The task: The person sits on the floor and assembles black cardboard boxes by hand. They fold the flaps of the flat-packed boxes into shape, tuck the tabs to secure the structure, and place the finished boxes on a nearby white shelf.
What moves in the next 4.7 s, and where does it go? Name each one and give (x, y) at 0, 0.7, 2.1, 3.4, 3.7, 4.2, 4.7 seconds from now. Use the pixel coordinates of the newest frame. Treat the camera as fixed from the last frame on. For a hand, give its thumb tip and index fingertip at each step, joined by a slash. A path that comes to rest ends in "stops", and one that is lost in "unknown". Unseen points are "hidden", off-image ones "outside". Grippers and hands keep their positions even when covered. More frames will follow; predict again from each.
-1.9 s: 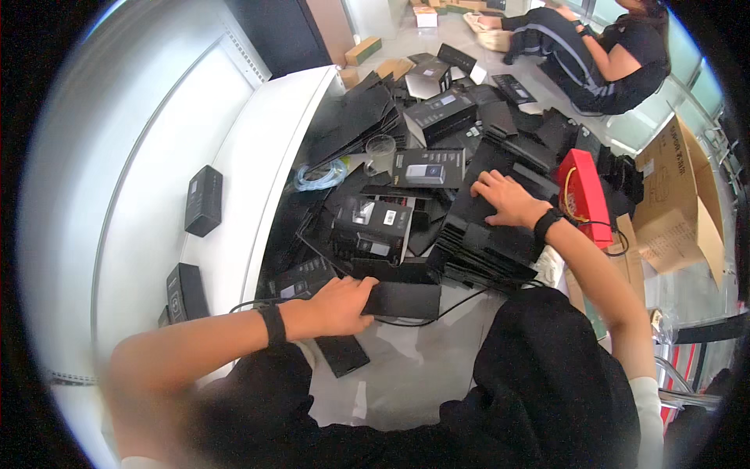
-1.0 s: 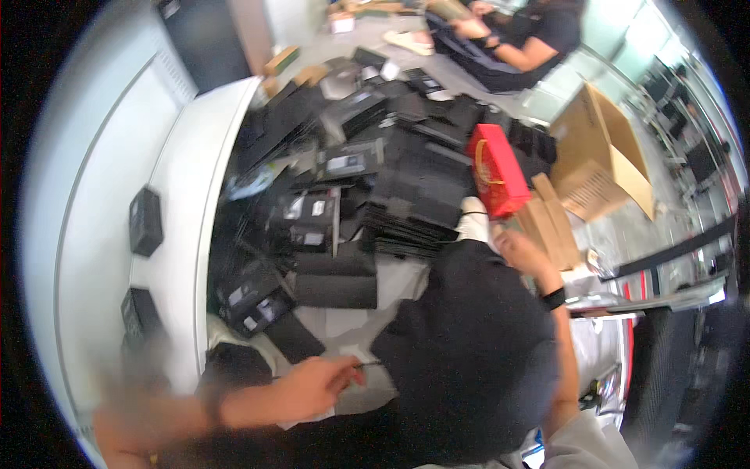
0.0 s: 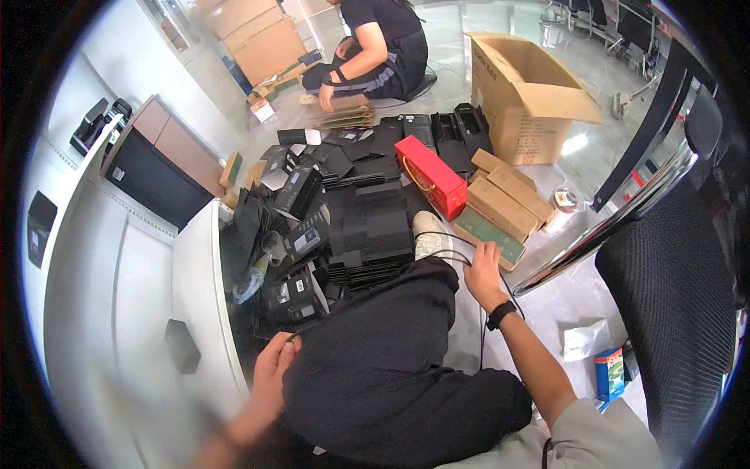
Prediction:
black cable: (459, 253) (478, 305) (470, 276) (598, 331) (572, 314) (519, 338) (519, 338)
left hand: (294, 341)/(301, 353) (287, 357)/(300, 352) (303, 294)/(312, 301) (394, 370)/(390, 365) outside outside (261, 399)/(265, 379)
right hand: (468, 260)/(475, 243) (472, 325)/(481, 339) (475, 298)/(484, 308) (569, 391)/(559, 351) (562, 395)/(543, 369) (558, 463)/(549, 377) (211, 153)/(241, 138)

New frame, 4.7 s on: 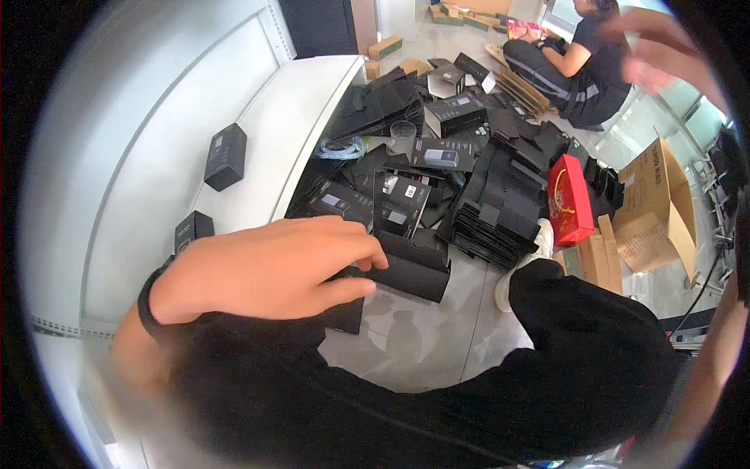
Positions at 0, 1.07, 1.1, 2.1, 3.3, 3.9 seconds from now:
black cardboard box with open lid: (411, 269) (378, 300) (378, 301) (387, 295) (398, 274) (403, 300)
black folding cardboard insert: (504, 191) (504, 191) (504, 191) (504, 191) (527, 181) (417, 214)
left hand: (363, 288)/(377, 265) (361, 343)/(382, 321) (360, 344)/(382, 322) (417, 333)/(419, 325) (416, 322)/(433, 306) (391, 220)/(380, 209)
right hand: (589, 53)/(583, 63) (423, 270)/(422, 263) (425, 269)/(423, 261) (474, 222)/(475, 200) (529, 183)/(523, 160) (448, 233)/(434, 235)

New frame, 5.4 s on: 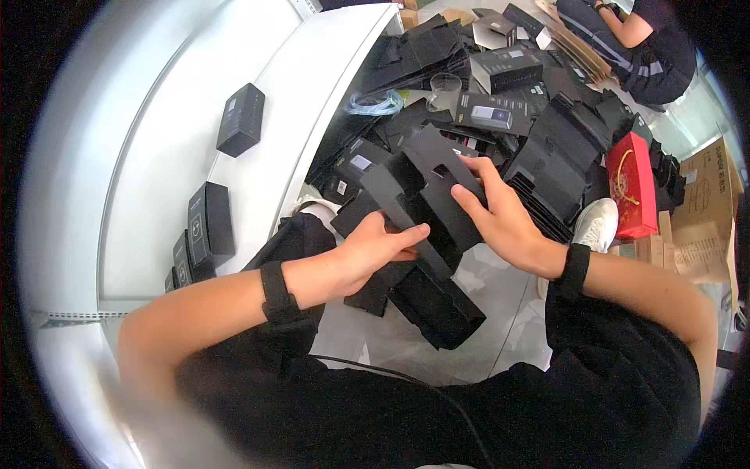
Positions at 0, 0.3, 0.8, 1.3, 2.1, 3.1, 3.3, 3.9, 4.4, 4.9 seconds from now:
black cardboard box with open lid: (429, 300) (429, 300) (429, 300) (429, 300) (437, 295) (431, 279) (435, 267) (457, 284) (454, 292) (456, 295)
black folding cardboard insert: (427, 197) (423, 195) (437, 216) (458, 215) (474, 234) (443, 243) (451, 244) (471, 266) (466, 271) (471, 274)
left hand: (429, 223)/(425, 221) (432, 230)/(427, 229) (455, 254)/(452, 256) (447, 264)/(444, 254) (410, 320)/(442, 272) (422, 283)/(444, 237) (437, 281)/(454, 235) (433, 297)/(442, 237) (437, 294)/(449, 235) (438, 298)/(453, 237)
right hand: (455, 192)/(463, 162) (432, 255)/(465, 157) (443, 269)/(469, 178) (458, 254)/(486, 178) (477, 269)/(492, 193) (464, 278)/(456, 202) (472, 283)/(456, 212) (506, 292)/(468, 242) (480, 301)/(454, 246) (492, 297)/(466, 245)

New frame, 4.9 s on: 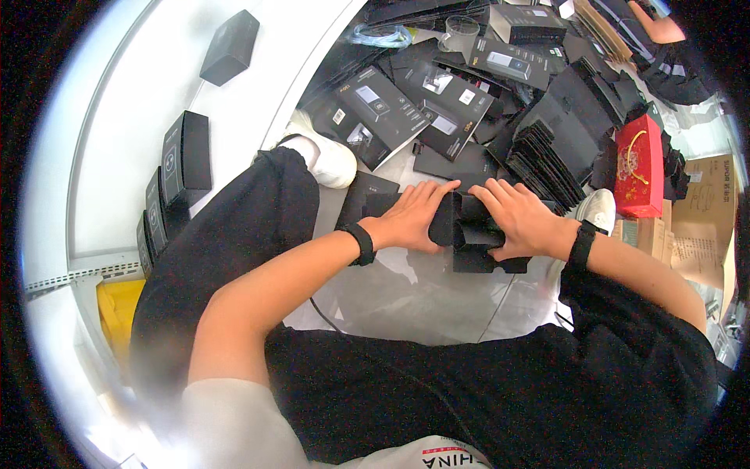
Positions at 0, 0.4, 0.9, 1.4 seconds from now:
black cardboard box with open lid: (464, 244) (467, 246) (479, 242) (491, 245)
black folding cardboard insert: (477, 223) (479, 224) (491, 219) (500, 225)
left hand: (436, 247)/(458, 182) (439, 251)/(459, 182) (459, 253)/(466, 192) (466, 260)/(474, 193)
right hand: (497, 251)/(475, 190) (500, 253)/(474, 189) (514, 256)/(493, 177) (534, 251)/(517, 196)

